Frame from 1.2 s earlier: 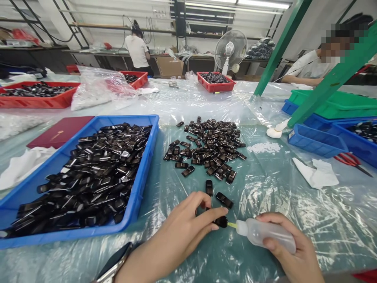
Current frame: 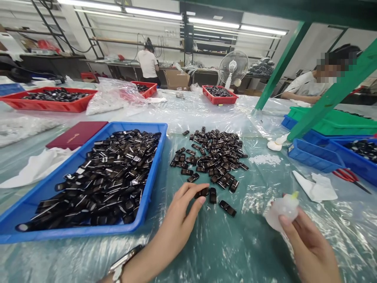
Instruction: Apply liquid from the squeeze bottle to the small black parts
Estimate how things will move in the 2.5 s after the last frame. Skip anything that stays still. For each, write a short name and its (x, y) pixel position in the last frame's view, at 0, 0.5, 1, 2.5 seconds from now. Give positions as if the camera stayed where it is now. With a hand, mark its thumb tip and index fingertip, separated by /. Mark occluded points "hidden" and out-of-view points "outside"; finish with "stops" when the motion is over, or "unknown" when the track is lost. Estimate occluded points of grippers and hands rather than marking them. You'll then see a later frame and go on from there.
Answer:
translucent squeeze bottle with yellow nozzle: (282, 212) (269, 198) stops
small black plastic part: (201, 193) (207, 196) (211, 202) hidden
left hand: (202, 196)/(211, 188) (202, 202)/(211, 191) (204, 207)/(216, 195) (201, 193)/(201, 178)
right hand: (279, 214)/(278, 202) (257, 214)/(257, 213) (218, 209)/(218, 215) (285, 201)/(291, 189)

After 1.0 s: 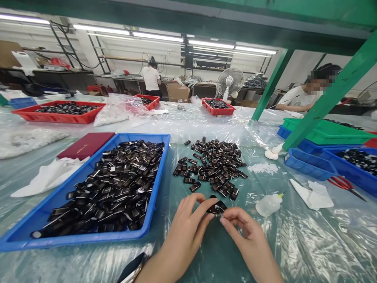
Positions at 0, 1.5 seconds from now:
left hand: (208, 213)/(218, 202) (204, 201)/(204, 186)
right hand: (221, 216)/(221, 221) (284, 208)/(290, 196)

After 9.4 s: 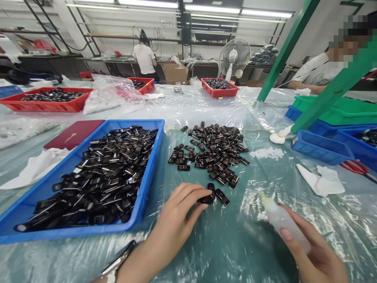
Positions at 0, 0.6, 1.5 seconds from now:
translucent squeeze bottle with yellow nozzle: (285, 224) (278, 197) (278, 197)
small black plastic part: (206, 199) (209, 206) (214, 216)
left hand: (204, 203)/(213, 195) (208, 209)/(216, 204) (212, 217)/(224, 215)
right hand: (281, 221)/(279, 210) (257, 219)/(254, 208) (231, 215)/(225, 221)

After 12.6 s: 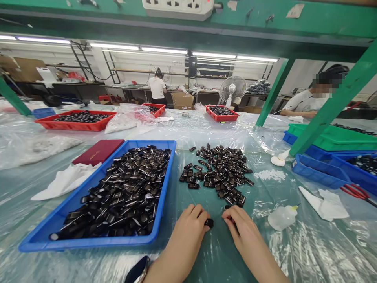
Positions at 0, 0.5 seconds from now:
small black plastic part: (209, 222) (223, 229)
left hand: (204, 223)/(213, 224) (219, 231)/(230, 228)
right hand: (226, 215)/(223, 222) (235, 225)/(232, 234)

